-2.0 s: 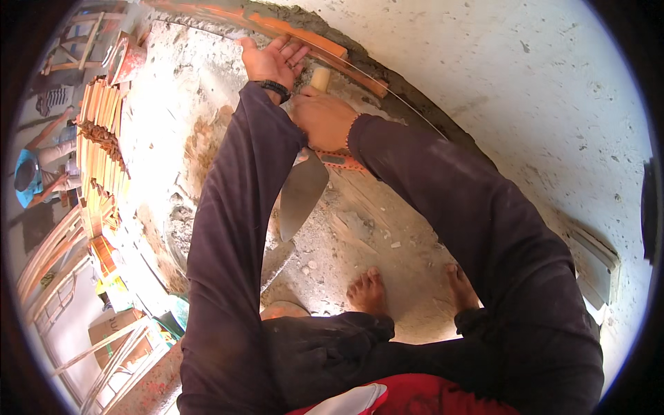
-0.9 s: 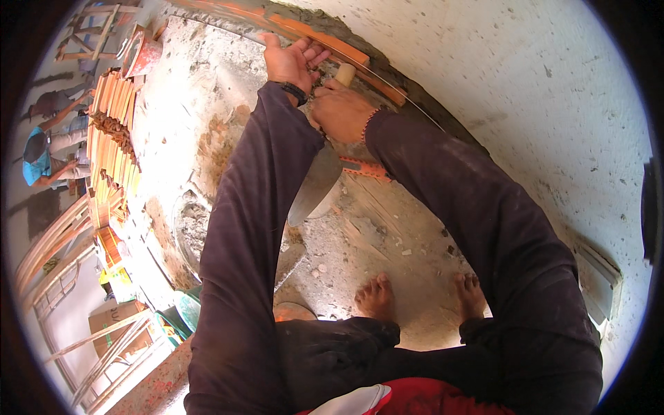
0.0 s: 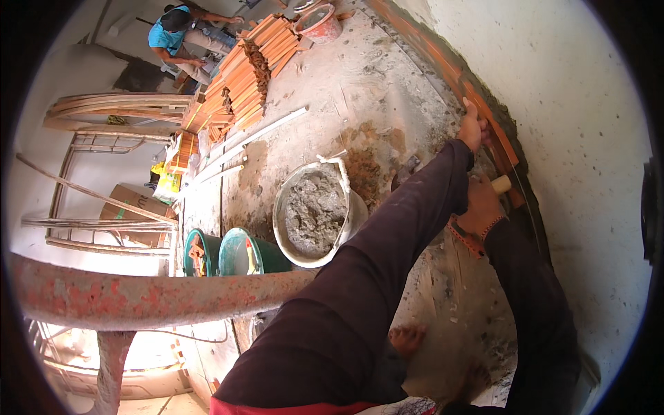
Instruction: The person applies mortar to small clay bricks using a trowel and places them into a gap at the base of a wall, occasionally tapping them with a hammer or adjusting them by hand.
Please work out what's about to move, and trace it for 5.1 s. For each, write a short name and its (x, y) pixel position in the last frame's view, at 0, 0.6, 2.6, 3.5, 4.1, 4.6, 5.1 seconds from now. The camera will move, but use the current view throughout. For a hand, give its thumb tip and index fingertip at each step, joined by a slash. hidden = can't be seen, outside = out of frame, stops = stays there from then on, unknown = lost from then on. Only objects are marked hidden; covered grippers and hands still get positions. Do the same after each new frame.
steel trowel with wooden handle: (494, 188) (458, 172) (424, 120) (500, 177) (507, 230) (496, 269) (524, 303)
white bucket of mortar: (315, 213) (315, 213) (315, 213) (315, 213) (315, 213) (322, 199) (299, 264)
dark mortar-stained bucket, nearly empty: (319, 315) (319, 315) (319, 315) (290, 331) (244, 359) stops
left hand: (462, 96)/(479, 106) (410, 62)/(427, 67) (246, 362)/(248, 357) (263, 344)/(268, 341) (226, 342)/(227, 339) (294, 217)/(312, 214) (300, 289)/(310, 285)
right hand: (447, 210)/(452, 191) (450, 208)/(455, 206) (427, 149)/(438, 140) (501, 206)/(504, 207) (507, 269)/(514, 271) (499, 306)/(506, 309) (522, 337)/(525, 340)

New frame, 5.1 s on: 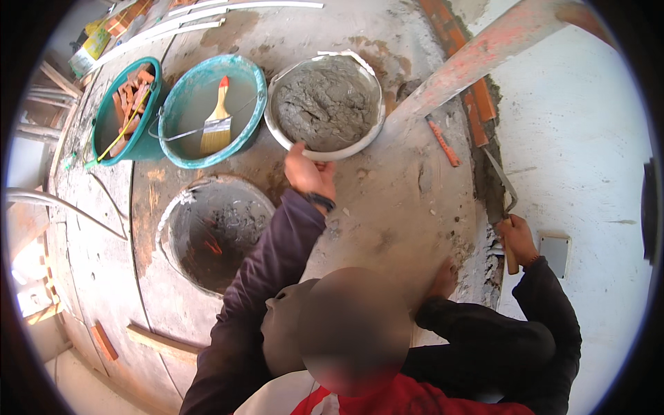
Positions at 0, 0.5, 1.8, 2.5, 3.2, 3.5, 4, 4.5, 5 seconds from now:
steel trowel with wooden handle: (500, 197) (459, 166) (359, 125) (358, 122) (349, 159) (381, 125) (353, 172) (362, 135) (376, 158)
white bucket of mortar: (325, 106) (320, 136) stops
left hand: (299, 142)/(309, 142) (322, 216)/(330, 207) unknown
right hand: (499, 224)/(501, 227) (484, 217)/(487, 210) (403, 151)/(402, 145) (403, 151)/(403, 146) (386, 168)/(407, 176) (406, 152)/(427, 157) (364, 170)/(384, 188) (378, 180)/(390, 178) (397, 164)/(423, 184)

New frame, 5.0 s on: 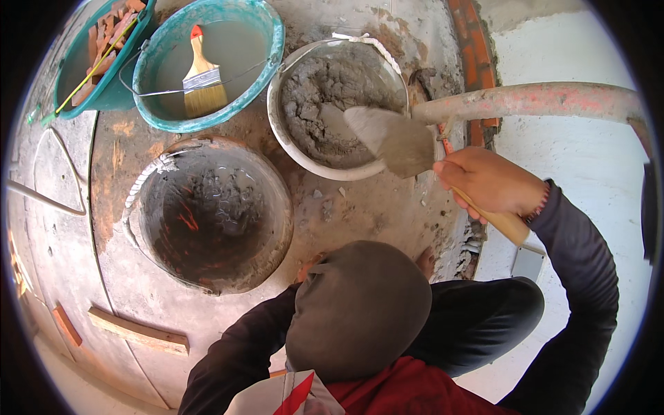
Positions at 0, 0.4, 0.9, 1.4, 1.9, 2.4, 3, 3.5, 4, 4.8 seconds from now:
steel trowel with wooden handle: (415, 153) (386, 155) (405, 128) (399, 146) (388, 152) (375, 171) (451, 263) (464, 251) (460, 250) (458, 259)
right hand: (439, 166)/(457, 192) (400, 162)/(417, 185) (408, 182)/(420, 185) (423, 170)/(435, 177) (398, 172)/(419, 186) (393, 216)/(400, 209) (467, 292)/(467, 292) (461, 271)/(458, 278) (450, 272)/(451, 271) (444, 278)/(444, 278)

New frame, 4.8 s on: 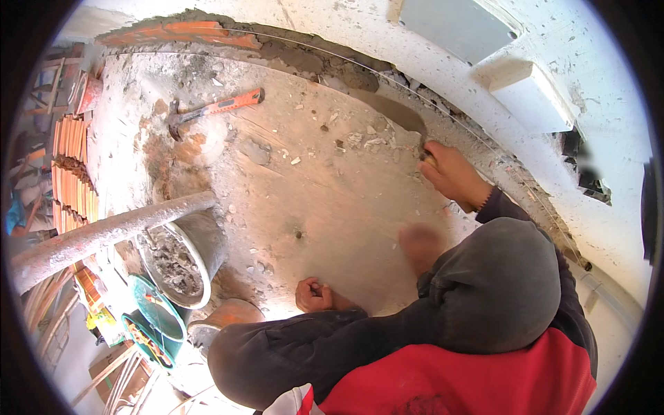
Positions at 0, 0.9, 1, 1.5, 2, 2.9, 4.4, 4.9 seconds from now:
steel trowel with wooden handle: (409, 121) (400, 116) (410, 122) (422, 133) (377, 110) (366, 95) (357, 89) (342, 80)
right hand: (422, 164)/(427, 158) (407, 132)/(408, 148) (417, 139)/(417, 154) (431, 149)/(430, 164) (381, 111)/(385, 129) (383, 124)/(391, 123) (374, 123)/(379, 119) (363, 110)/(364, 110)

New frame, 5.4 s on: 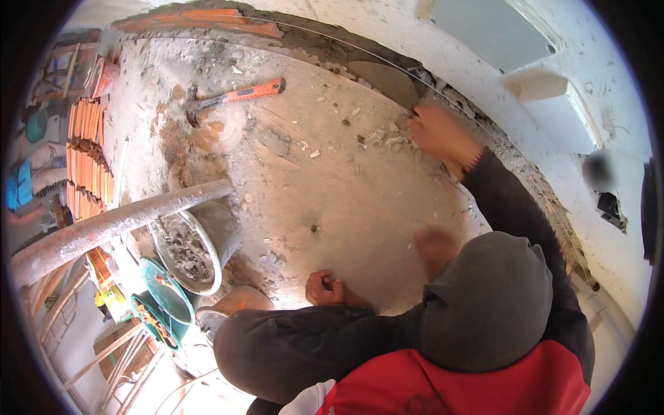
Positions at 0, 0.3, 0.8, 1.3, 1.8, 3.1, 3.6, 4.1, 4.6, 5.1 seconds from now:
steel trowel with wooden handle: (400, 93) (381, 101) (420, 119) (435, 114) (403, 106) (441, 128) (448, 117) (412, 93) (369, 74) (297, 81)
right hand: (411, 122)/(420, 123) (391, 116)/(392, 132) (421, 130)/(420, 141) (443, 149)/(447, 152) (410, 115)/(414, 130) (449, 144)/(445, 156) (463, 156)/(470, 154) (432, 132)/(438, 128) (394, 105)/(396, 103) (337, 120)/(341, 103)

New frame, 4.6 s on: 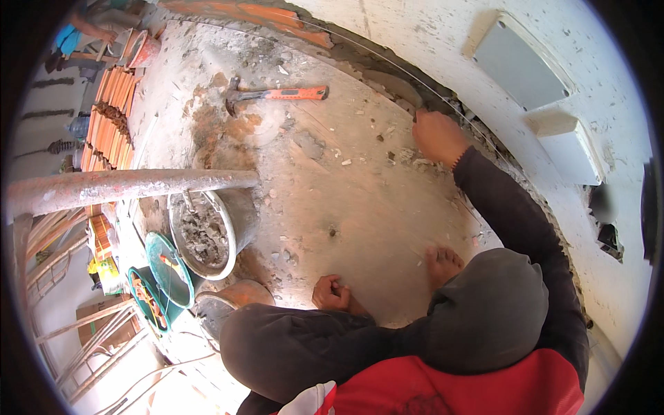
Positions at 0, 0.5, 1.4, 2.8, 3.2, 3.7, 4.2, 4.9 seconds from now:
steel trowel with wooden handle: (405, 98) (346, 91) (198, 242) (400, 85) (385, 97) (385, 94) (375, 94) (357, 79)
left hand: (345, 287)/(337, 280) (347, 288)/(340, 280) (367, 265)/(364, 253) (343, 288)/(336, 282) stops
right hand: (423, 129)/(425, 128) (376, 133)/(381, 119) (198, 236)/(203, 225) (415, 114)/(419, 99) (397, 108)/(402, 123) (388, 100)/(395, 112) (385, 108)/(389, 120) (360, 83)/(361, 94)

